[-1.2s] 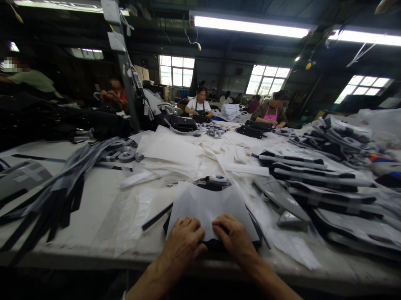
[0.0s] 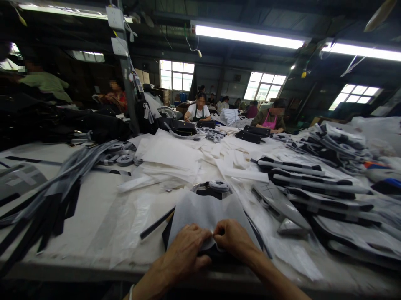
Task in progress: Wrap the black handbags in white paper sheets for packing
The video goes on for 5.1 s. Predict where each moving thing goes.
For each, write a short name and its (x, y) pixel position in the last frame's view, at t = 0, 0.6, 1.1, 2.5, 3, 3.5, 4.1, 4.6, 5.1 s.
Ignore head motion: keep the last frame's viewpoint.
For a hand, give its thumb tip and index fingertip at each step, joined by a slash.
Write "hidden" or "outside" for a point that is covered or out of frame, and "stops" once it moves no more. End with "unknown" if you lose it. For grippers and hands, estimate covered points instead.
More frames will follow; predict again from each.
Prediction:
left hand: (208, 259)/(212, 240) (212, 259)/(214, 230) (210, 243)/(211, 239) unknown
right hand: (220, 237)/(214, 240) (216, 237)/(212, 235) (213, 236)/(212, 235) (230, 239)/(224, 226) (241, 187)/(239, 186) (246, 189)/(248, 194) (262, 207)/(272, 214) (217, 199)/(214, 200) (210, 208)/(208, 205)

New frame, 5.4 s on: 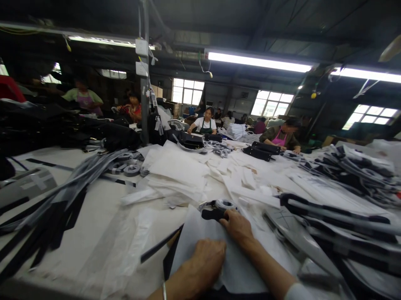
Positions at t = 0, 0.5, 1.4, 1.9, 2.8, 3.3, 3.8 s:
white paper sheet: (213, 250) (215, 252) (218, 251) (212, 236) (218, 262) (223, 261) (221, 268)
black handbag: (216, 262) (217, 260) (219, 262) (214, 226) (218, 265) (222, 268) (221, 277)
left hand: (220, 257)/(222, 253) (223, 263)/(224, 243) (220, 256)/(221, 236) (211, 237)/(212, 227) (226, 251)/(214, 236) (223, 250)/(213, 229) (221, 253)/(214, 236)

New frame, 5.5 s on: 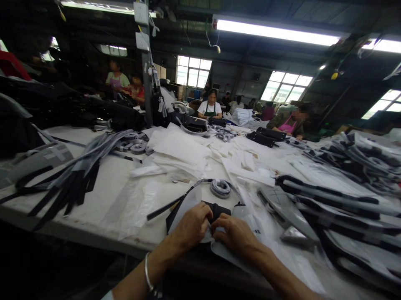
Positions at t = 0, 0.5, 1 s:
left hand: (203, 219)/(211, 220) (206, 258)/(214, 246) (208, 259)/(211, 256)

